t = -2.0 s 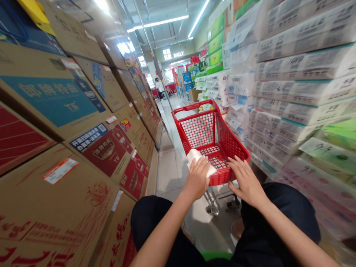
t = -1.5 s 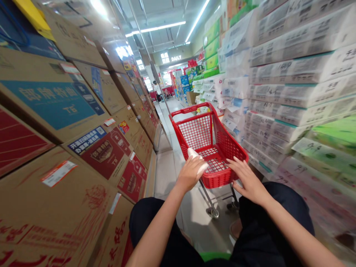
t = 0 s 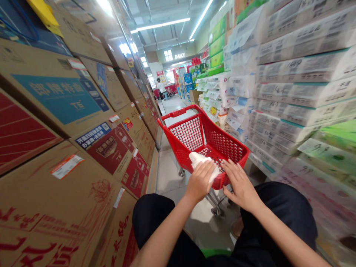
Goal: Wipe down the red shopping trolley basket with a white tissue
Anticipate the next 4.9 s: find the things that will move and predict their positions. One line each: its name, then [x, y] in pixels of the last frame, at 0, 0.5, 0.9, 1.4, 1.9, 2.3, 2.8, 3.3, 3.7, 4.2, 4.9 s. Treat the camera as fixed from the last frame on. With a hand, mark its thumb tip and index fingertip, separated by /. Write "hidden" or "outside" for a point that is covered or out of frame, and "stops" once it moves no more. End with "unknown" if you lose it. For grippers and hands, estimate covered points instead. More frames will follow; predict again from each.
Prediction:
white tissue: [202, 165] [193, 156] [198, 157] [203, 161] [196, 155] [206, 161] [201, 157] [195, 155] [195, 153] [204, 156] [186, 151]
left hand: [212, 178]/[216, 164] [201, 165]/[204, 153] [204, 168]/[208, 155] [210, 173]/[214, 160] [205, 163]/[207, 155] [217, 175]/[221, 160] [215, 170]/[216, 155] [210, 165]/[211, 151] [207, 163]/[210, 149] [213, 167]/[219, 153] [198, 160]/[201, 147]

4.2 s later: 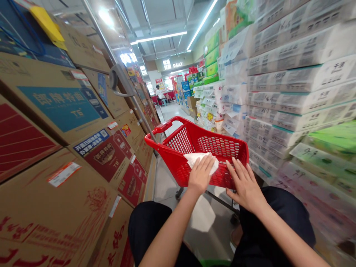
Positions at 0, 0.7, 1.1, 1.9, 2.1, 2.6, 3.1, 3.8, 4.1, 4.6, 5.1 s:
white tissue: [200, 162] [183, 156] [193, 159] [171, 153] [171, 155] [170, 154] [179, 155] [171, 152] [190, 160] [169, 151] [166, 148]
left hand: [209, 172]/[214, 158] [194, 165]/[197, 152] [202, 168]/[205, 156] [183, 161]/[185, 149] [186, 161]/[186, 150] [184, 160]/[184, 151] [189, 164]/[192, 152] [183, 160]/[185, 149] [201, 170]/[201, 156] [183, 158]/[184, 148] [178, 153]/[177, 144]
right hand: [227, 186]/[228, 163] [227, 186]/[228, 163] [230, 185]/[230, 163] [219, 180]/[220, 158] [216, 181]/[217, 159] stops

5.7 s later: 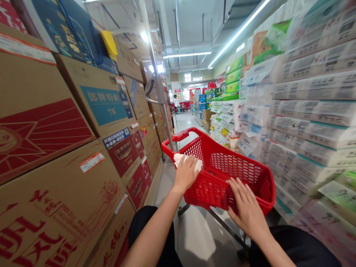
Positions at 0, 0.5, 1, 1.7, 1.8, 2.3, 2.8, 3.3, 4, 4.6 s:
red shopping trolley: [216, 172] [216, 169] [217, 167] [210, 166] [209, 166] [198, 167] [193, 167] [204, 170] [206, 173] [204, 171]
white tissue: [187, 162] [214, 179] [215, 178] [211, 175] [208, 174] [204, 173] [190, 169] [195, 170] [198, 169] [197, 170]
left hand: [200, 170]/[201, 160] [233, 196]/[231, 177] [232, 188]/[227, 167] [191, 167]/[194, 157] [187, 165]/[189, 156] [178, 171]/[182, 157] [170, 173]/[175, 156] [179, 173]/[183, 158] stops
right hand: [232, 203]/[230, 182] [231, 203]/[232, 182] [228, 198]/[226, 179] [211, 180]/[207, 166] [210, 178]/[204, 164] [204, 174]/[202, 165] [191, 169]/[188, 161] [195, 170]/[190, 159] [187, 171]/[183, 160] [186, 175]/[184, 161]

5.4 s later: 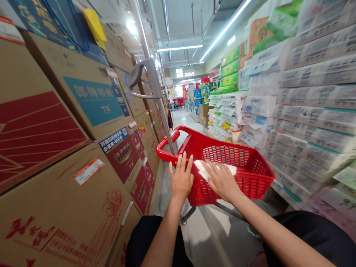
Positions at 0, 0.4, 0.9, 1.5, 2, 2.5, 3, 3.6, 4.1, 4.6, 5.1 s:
red shopping trolley: [216, 168] [214, 166] [212, 165] [213, 165] [213, 165] [212, 165] [210, 162] [211, 163] [210, 162] [209, 161] [209, 159]
white tissue: [213, 171] [219, 170] [225, 171] [228, 171] [240, 174] [245, 176] [232, 174] [234, 174] [238, 174] [253, 181] [247, 180]
left hand: [190, 173]/[192, 156] [200, 174]/[202, 159] [201, 176]/[201, 160] [202, 177]/[204, 161] [202, 177]/[204, 161] [198, 175]/[201, 160] [204, 177]/[206, 161] [209, 181]/[212, 164] [213, 183]/[216, 164] [209, 181]/[213, 163] [206, 178]/[211, 161]
right hand: [211, 178]/[204, 162] [211, 176]/[206, 161] [215, 177]/[211, 162] [217, 176]/[215, 162] [225, 178]/[223, 165] [236, 182]/[230, 167] [225, 184]/[221, 165] [226, 181]/[223, 167] [224, 183]/[223, 165] [237, 187]/[235, 170] [236, 190]/[232, 170]

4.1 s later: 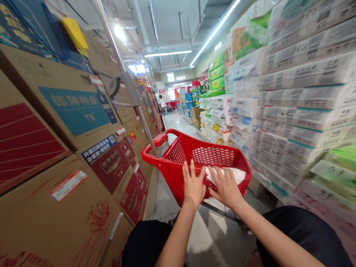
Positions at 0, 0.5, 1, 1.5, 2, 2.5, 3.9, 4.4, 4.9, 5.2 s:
red shopping trolley: [199, 165] [198, 164] [198, 162] [201, 162] stops
white tissue: [225, 175] [239, 181] [233, 180] [230, 187] [219, 184] [220, 188] [222, 188] [221, 190] [224, 190] [230, 183]
left hand: [203, 186]/[205, 166] [199, 184]/[202, 166] [196, 181]/[199, 164] [203, 187]/[203, 165] [197, 183]/[200, 164] [199, 185]/[205, 169] [200, 179]/[199, 168] [205, 182]/[198, 167] [203, 182]/[198, 167] [199, 181]/[196, 165]
right hand: [212, 185]/[211, 167] [225, 187]/[222, 171] [224, 190]/[219, 171] [219, 198]/[216, 176] [212, 196]/[209, 175] [212, 204]/[209, 182] [220, 202]/[214, 185] [218, 208]/[211, 189] [216, 207]/[211, 186] [223, 196]/[219, 178]

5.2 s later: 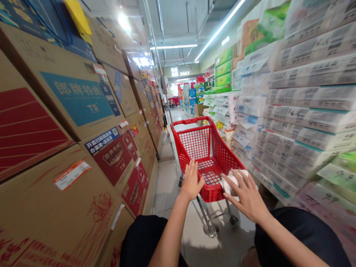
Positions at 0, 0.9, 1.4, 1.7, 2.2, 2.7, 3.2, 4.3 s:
white tissue: [234, 182] [222, 187] [230, 182] [220, 188] [229, 186] [237, 193] [249, 184] [237, 181]
left hand: [202, 178]/[199, 162] [208, 192]/[206, 168] [211, 190]/[202, 166] [201, 180]/[194, 164] [206, 183]/[201, 166] [206, 185]/[201, 168] unknown
right hand: [226, 194]/[223, 176] [224, 197]/[217, 179] [225, 192]/[224, 180] [223, 190]/[217, 180] [237, 186]/[235, 169] [240, 186]/[239, 188] [255, 176]/[248, 176] [232, 195]/[231, 179]

